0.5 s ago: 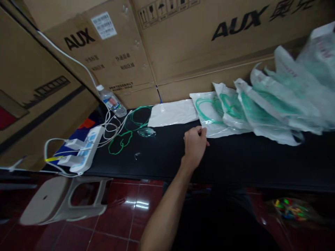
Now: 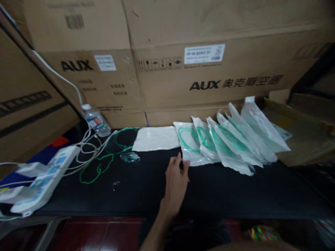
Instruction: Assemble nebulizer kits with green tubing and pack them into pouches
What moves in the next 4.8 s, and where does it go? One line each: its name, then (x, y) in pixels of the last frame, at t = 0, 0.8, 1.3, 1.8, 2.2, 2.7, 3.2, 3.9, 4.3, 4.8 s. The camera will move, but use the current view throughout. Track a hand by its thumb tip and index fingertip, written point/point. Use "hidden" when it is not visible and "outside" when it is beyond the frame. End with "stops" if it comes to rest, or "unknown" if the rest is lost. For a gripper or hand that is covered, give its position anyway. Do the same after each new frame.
clear green nebulizer mask: (130, 157) (127, 163) (182, 184) (190, 190) (190, 186) (191, 185) (192, 187) (192, 188) (188, 188) (183, 183)
small metal nose clip: (116, 185) (111, 187) (148, 177) (178, 185) (178, 184) (180, 183) (181, 185) (180, 185) (178, 179) (181, 180)
left hand: (187, 162)/(184, 155) (106, 193)/(113, 179) (149, 179)/(147, 174) (182, 188)/(183, 183) (181, 190)/(181, 180) (181, 188)/(179, 179) (182, 190)/(182, 181) (183, 190)/(177, 181) (182, 186)/(179, 182) (182, 180)/(178, 177)

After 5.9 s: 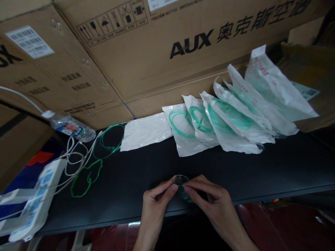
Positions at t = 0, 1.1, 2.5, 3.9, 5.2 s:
clear green nebulizer mask: (181, 187) (180, 187) (181, 191) (183, 195) (181, 191)
small metal nose clip: (178, 184) (179, 187) (180, 185) (182, 190) (181, 191)
left hand: (179, 184)/(177, 178) (178, 186)/(177, 181) (179, 187)/(180, 183) (180, 189)/(180, 185) (178, 191)/(175, 186)

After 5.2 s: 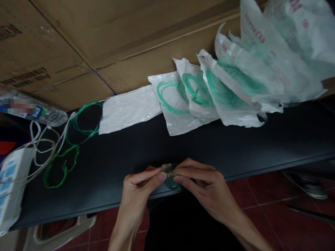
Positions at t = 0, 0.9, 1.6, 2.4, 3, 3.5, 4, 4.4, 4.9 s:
clear green nebulizer mask: (170, 175) (171, 177) (170, 179) (168, 182) (167, 192) (167, 191) (171, 182) (170, 178) (170, 176)
small metal nose clip: (170, 174) (168, 178) (169, 183) (168, 191) hidden hidden (170, 182) (168, 175) (170, 173)
left hand: (166, 174)/(163, 169) (167, 177)/(168, 173) (169, 180)/(169, 175) (167, 187)/(167, 181) (171, 198)/(175, 181) (170, 204)/(174, 183) (168, 178)/(175, 172) (163, 170)/(170, 166) (167, 171)/(171, 166)
right hand: (173, 177)/(165, 170) (176, 183)/(167, 175) (176, 186)/(168, 179) (170, 192)/(160, 189) (174, 196)/(162, 203) (175, 194)/(161, 197) (174, 185)/(173, 180) (174, 182)/(171, 169) (176, 178)/(169, 173)

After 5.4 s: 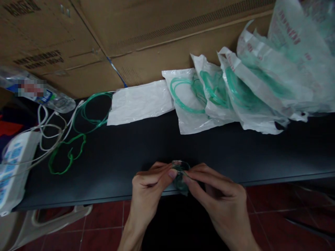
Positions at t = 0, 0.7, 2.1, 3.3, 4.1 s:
clear green nebulizer mask: (180, 176) (180, 172) (181, 178) (184, 187) (181, 210)
left hand: (176, 169)/(182, 171) (177, 169)/(180, 165) (178, 172)/(182, 171) (188, 193)/(187, 177) (185, 240)/(180, 201)
right hand: (185, 179)/(181, 172) (186, 175)/(181, 171) (184, 179)/(182, 168) (182, 195)/(182, 191) (182, 228)/(176, 243)

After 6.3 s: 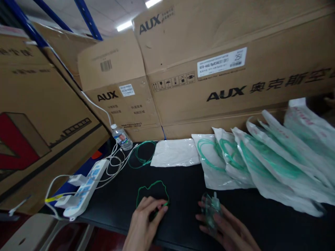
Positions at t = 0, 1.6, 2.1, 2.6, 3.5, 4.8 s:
clear green nebulizer mask: hidden (213, 210) (225, 213) (217, 214) (215, 223) (213, 230)
green elastic strap: (153, 191) hidden (181, 195) (179, 195) (183, 202) (196, 207)

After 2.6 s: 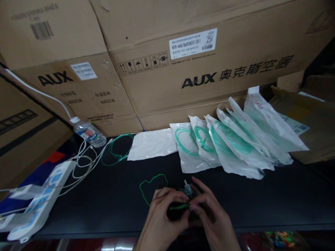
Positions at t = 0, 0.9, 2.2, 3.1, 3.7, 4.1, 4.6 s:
clear green nebulizer mask: (188, 196) (188, 203) (185, 211) (185, 197) (193, 194) (191, 194) (195, 213)
green elastic strap: (155, 186) (159, 191) (171, 194) (165, 192) (159, 187) (141, 193) (179, 196)
left hand: (181, 212)/(188, 202) (184, 212)/(185, 203) (180, 195)/(179, 200) (156, 193)/(156, 194) (135, 172)/(130, 171) (96, 175)/(93, 173) (182, 207)/(188, 208)
right hand: (192, 202)/(191, 209) (194, 215)/(197, 192) (199, 211)/(184, 205) (194, 199)/(188, 189) (205, 198)/(196, 200) (197, 203)/(193, 199) (199, 224)/(192, 224)

